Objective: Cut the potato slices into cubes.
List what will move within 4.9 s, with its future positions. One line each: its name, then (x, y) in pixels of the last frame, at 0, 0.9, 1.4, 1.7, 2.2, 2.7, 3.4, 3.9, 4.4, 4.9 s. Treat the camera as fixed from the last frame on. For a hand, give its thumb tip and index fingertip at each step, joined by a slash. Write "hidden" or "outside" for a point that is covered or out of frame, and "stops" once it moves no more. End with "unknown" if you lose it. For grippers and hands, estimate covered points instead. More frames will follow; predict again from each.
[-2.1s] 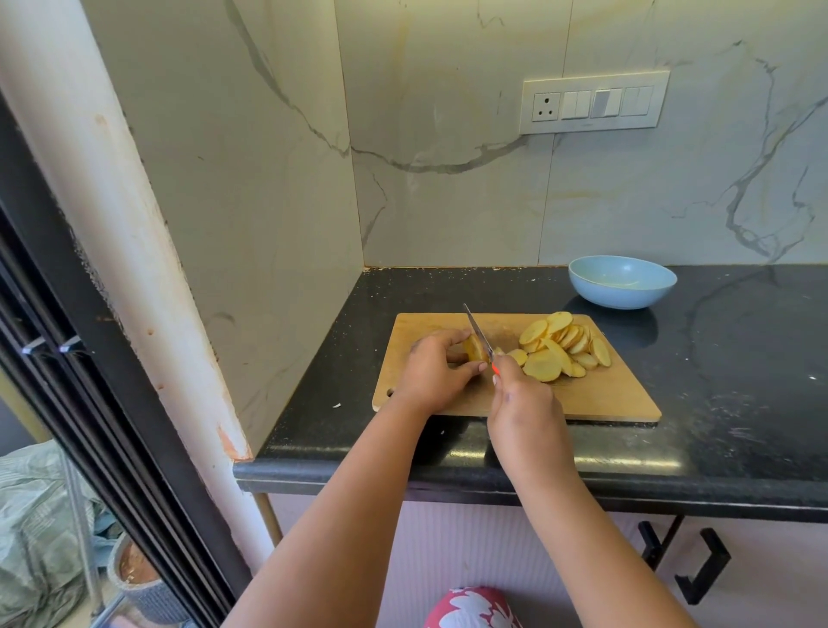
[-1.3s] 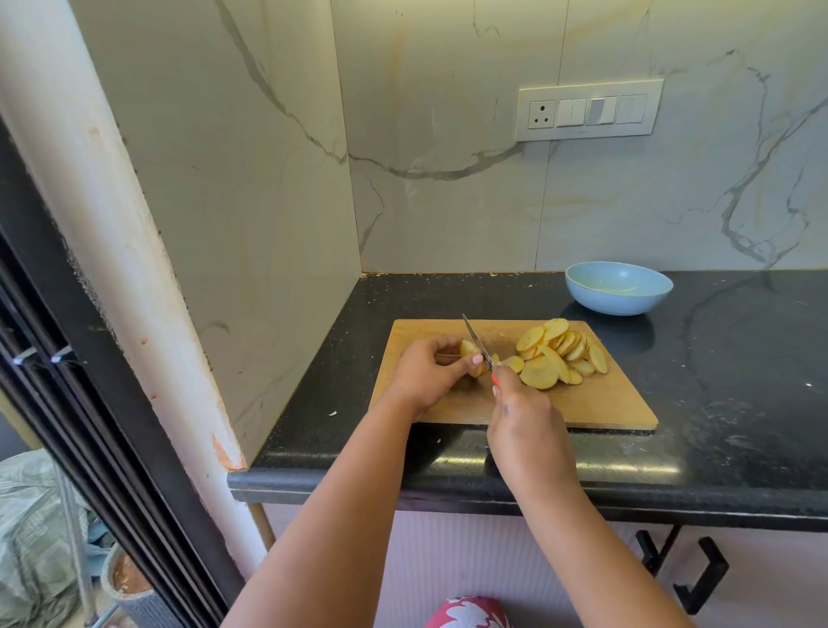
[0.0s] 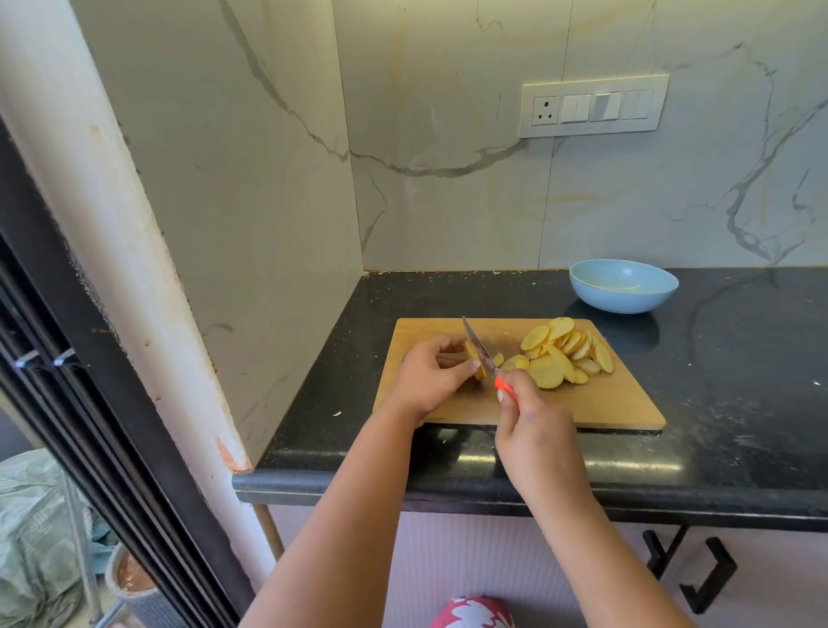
small knife with orange handle: (495, 374) (487, 369) (488, 384) (520, 388) (535, 339) (543, 346) (552, 348) (518, 349) (501, 368) (495, 380)
potato end piece: (474, 357) (473, 355) (474, 355) (457, 361) (456, 369) (461, 371) stops
left hand: (480, 362)/(469, 339) (480, 358)/(467, 340) (479, 359)/(467, 344) (450, 358)/(450, 332) (471, 368)/(428, 346) (455, 364)/(435, 341) (467, 374)/(457, 348) (497, 380)/(467, 358) (475, 365)/(457, 344) (472, 368)/(455, 349)
right hand: (503, 396)/(497, 383) (496, 378)/(489, 368) (497, 398)/(489, 383) (530, 392)/(519, 386) (539, 364)/(533, 331) (556, 362)/(549, 343) (566, 359)/(559, 343) (524, 368)/(520, 337) (516, 383)/(507, 348) (513, 390)/(502, 374)

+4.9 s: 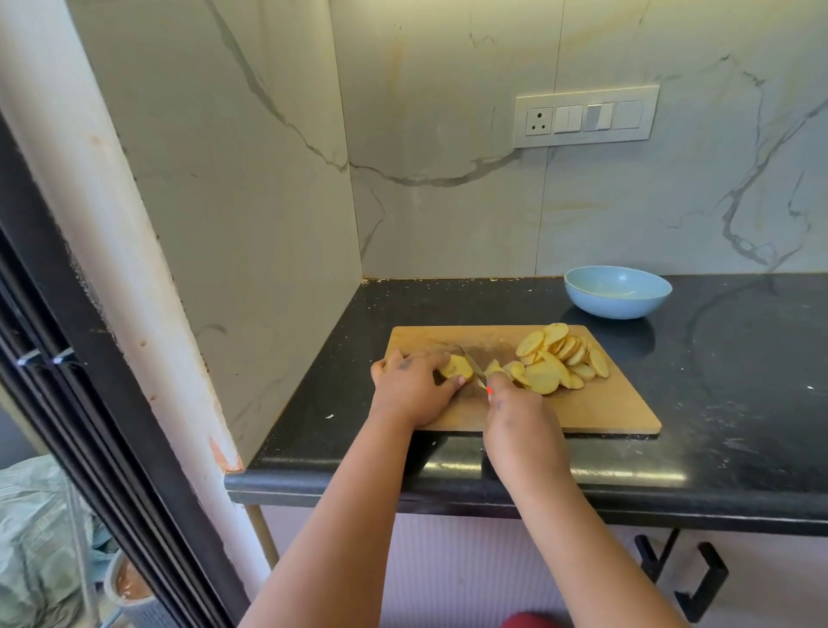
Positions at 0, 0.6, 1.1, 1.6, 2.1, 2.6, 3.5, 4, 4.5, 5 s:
small knife with orange handle: (485, 382) (467, 368) (503, 380) (482, 384) (485, 383) (488, 380) (507, 396) (473, 388) (473, 383) (506, 401)
left hand: (463, 370)/(448, 352) (459, 368)/(448, 355) (464, 372)/(447, 358) (464, 375)/(446, 358) (463, 376)/(447, 361) (438, 374)/(451, 365) stops
right hand: (502, 391)/(492, 376) (479, 383)/(475, 368) (517, 392)/(516, 388) (501, 415)/(490, 395) (518, 441)/(515, 431) (497, 402)/(490, 374) (531, 410)/(517, 394) (495, 399)/(479, 387) (493, 402)/(476, 382) (530, 409)/(513, 400)

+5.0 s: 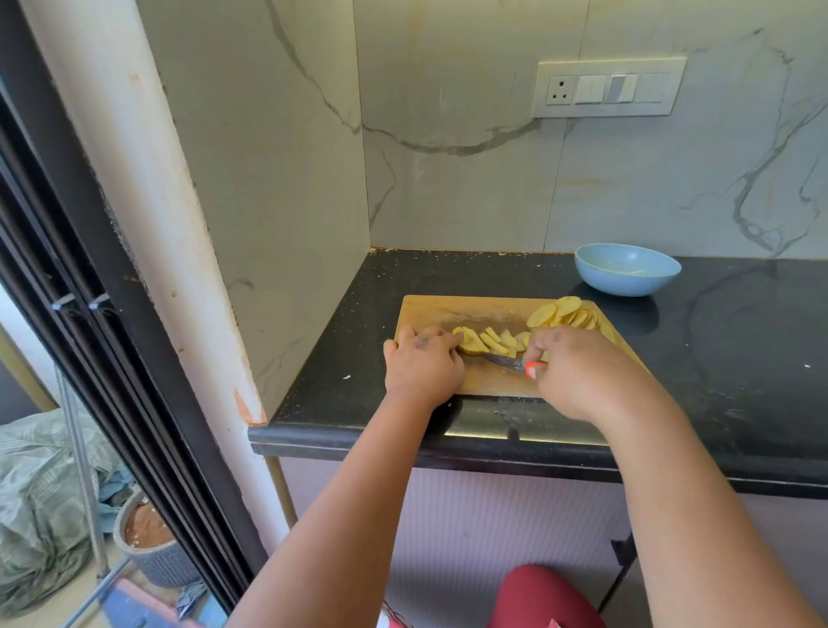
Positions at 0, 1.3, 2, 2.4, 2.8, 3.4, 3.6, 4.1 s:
small knife with orange handle: (523, 366) (488, 353) (521, 365) (491, 332) (479, 354) (536, 367) (545, 312) (537, 315)
left hand: (452, 343)/(460, 327) (460, 345)/(452, 327) (460, 342)/(456, 332) (452, 343)/(452, 336) (451, 341)/(454, 342) (452, 344)/(455, 342) (453, 345)/(456, 345) (498, 341)/(451, 324)
right hand: (546, 375)/(528, 366) (506, 368)/(491, 355) (545, 375)/(528, 360) (510, 340)/(494, 333) (490, 367)/(477, 354) (550, 364)/(538, 363) (554, 307)/(548, 311) (550, 323)/(540, 319)

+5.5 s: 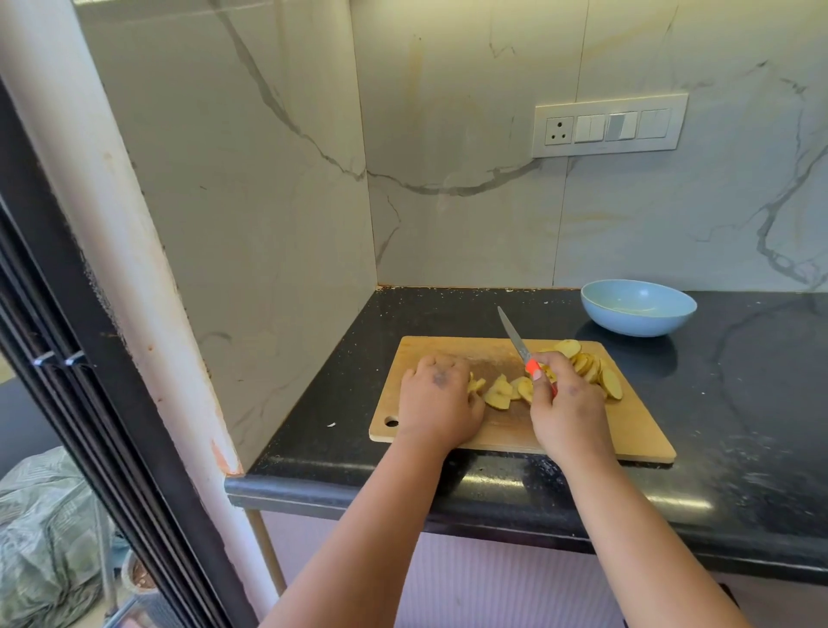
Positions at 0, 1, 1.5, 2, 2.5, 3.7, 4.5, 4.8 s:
small knife with orange handle: (528, 360) (489, 405) (486, 399) (465, 385) (525, 388) (506, 433) (458, 401) (467, 407)
left hand: (477, 384)/(468, 372) (453, 392)/(451, 387) (452, 395)/(442, 409) (454, 392)/(447, 411) (457, 389)/(448, 349) (453, 389)/(448, 392) (447, 391)/(447, 410) (450, 390)/(450, 406)
right hand: (541, 371)/(531, 353) (498, 410)/(489, 387) (494, 410)/(486, 389) (476, 403)/(471, 391) (538, 393)/(531, 381) (525, 450)/(509, 433) (479, 424)/(466, 397) (489, 439)/(471, 411)

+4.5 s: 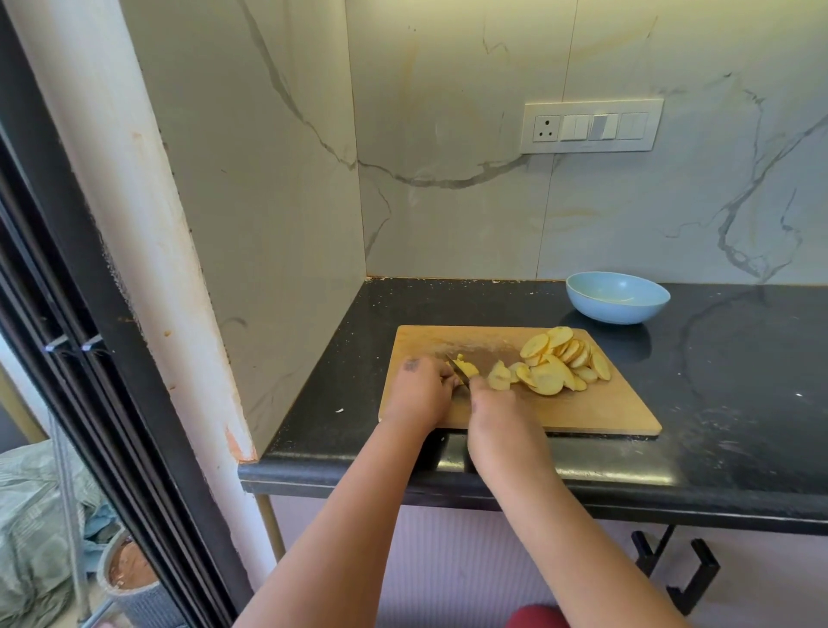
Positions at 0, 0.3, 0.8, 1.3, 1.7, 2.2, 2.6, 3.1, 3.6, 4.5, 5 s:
small knife with orange handle: (467, 383) (475, 389) (499, 390) (481, 395) (454, 371) (499, 392) (477, 403) (476, 411) (473, 403) (526, 429) (517, 344)
left hand: (450, 376)/(450, 394) (453, 375)/(453, 390) (454, 375)/(452, 379) (448, 380)/(450, 363) (448, 373)/(445, 377) (450, 375)/(443, 368) (443, 377)/(442, 370) (443, 373)/(442, 367) (440, 375)/(438, 378) (433, 372)/(434, 377) (469, 386)/(444, 355)
right hand: (488, 404)/(473, 380) (498, 418)/(478, 393) (508, 396)/(500, 391) (492, 410)/(483, 390) (477, 402)/(460, 364) (509, 398)/(500, 396) (489, 422)/(475, 396) (501, 440)/(477, 418) (482, 416)/(471, 397) (536, 434)/(530, 433) (524, 355)/(519, 347)

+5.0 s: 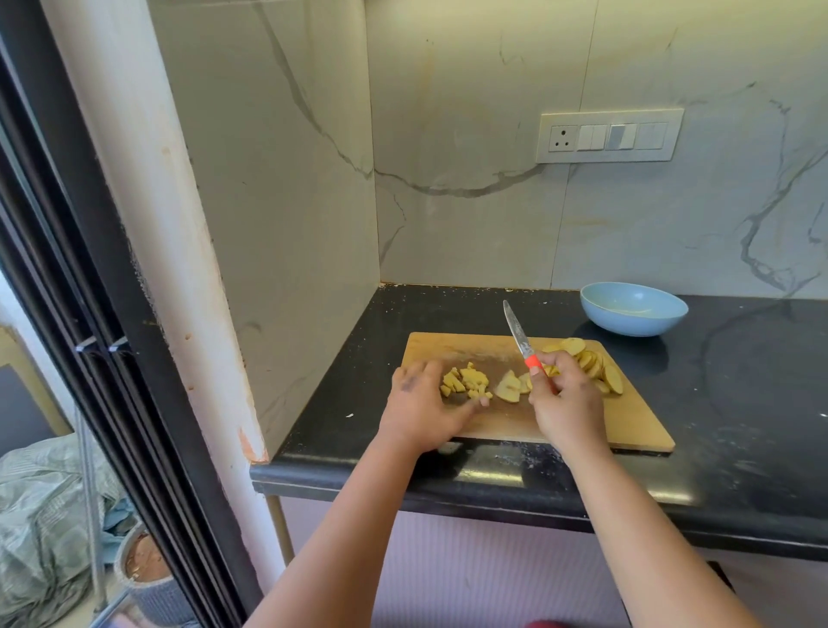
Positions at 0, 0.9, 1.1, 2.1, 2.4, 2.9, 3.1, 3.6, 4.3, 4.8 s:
small knife with orange handle: (528, 355) (524, 361) (525, 359) (542, 355) (542, 357) (508, 400) (495, 389) (527, 385) (493, 397) (499, 407)
potato end piece: (466, 382) (447, 363) (434, 368) (434, 368) (434, 368) (434, 368) (434, 368) (434, 368) hidden hidden
small stack of potato slices: (508, 387) (508, 387) (508, 387) (512, 376) (485, 382) (481, 386) stops
left hand: (479, 395)/(454, 363) (442, 358)/(441, 362) (436, 336)/(433, 338) (516, 375)/(515, 347) (474, 350)/(473, 337) (473, 385)/(477, 382) (463, 382)/(477, 384) (459, 388)/(473, 379) (458, 387)/(478, 389) (456, 388)/(470, 391)
right hand: (534, 366)/(530, 358) (533, 374)/(526, 362) (537, 374)/(529, 363) (552, 366)/(545, 356) (549, 367)/(543, 356) (520, 418)/(505, 404) (517, 410)/(504, 402) (542, 388)/(534, 382) (521, 420)/(503, 402) (523, 425)/(506, 411)

